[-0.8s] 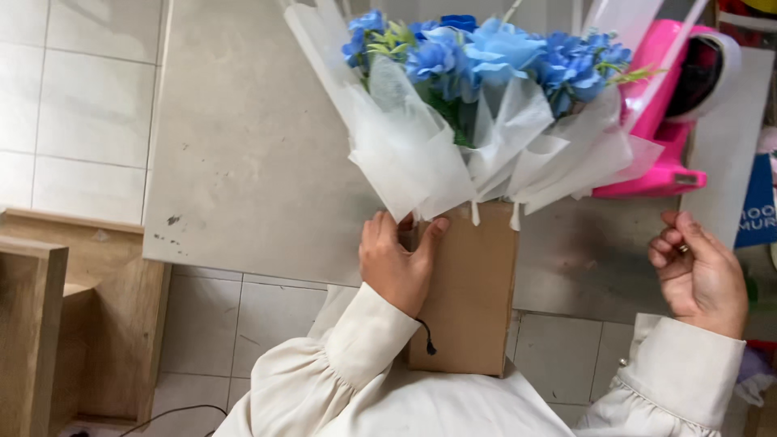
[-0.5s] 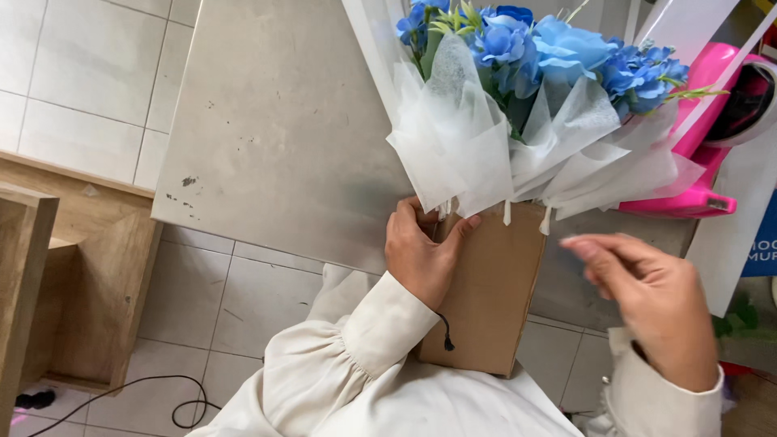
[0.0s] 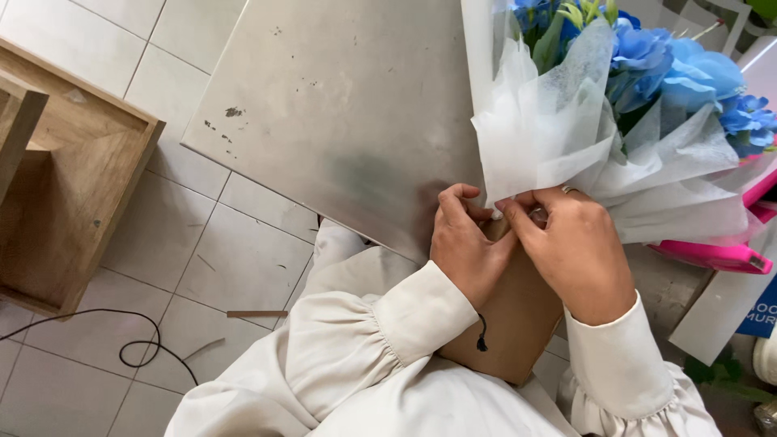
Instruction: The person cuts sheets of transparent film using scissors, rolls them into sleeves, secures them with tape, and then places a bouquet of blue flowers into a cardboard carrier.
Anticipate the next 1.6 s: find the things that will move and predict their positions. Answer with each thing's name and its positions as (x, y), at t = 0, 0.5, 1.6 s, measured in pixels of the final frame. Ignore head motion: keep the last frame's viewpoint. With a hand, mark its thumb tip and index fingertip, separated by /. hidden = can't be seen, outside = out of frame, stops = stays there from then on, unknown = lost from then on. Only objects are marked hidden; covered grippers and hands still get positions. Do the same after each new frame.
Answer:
left hand: (515, 221)/(474, 197) (505, 224)/(490, 220) (516, 212)/(489, 200)
right hand: (506, 208)/(511, 208) (519, 211)/(528, 221) (545, 255)/(561, 246)

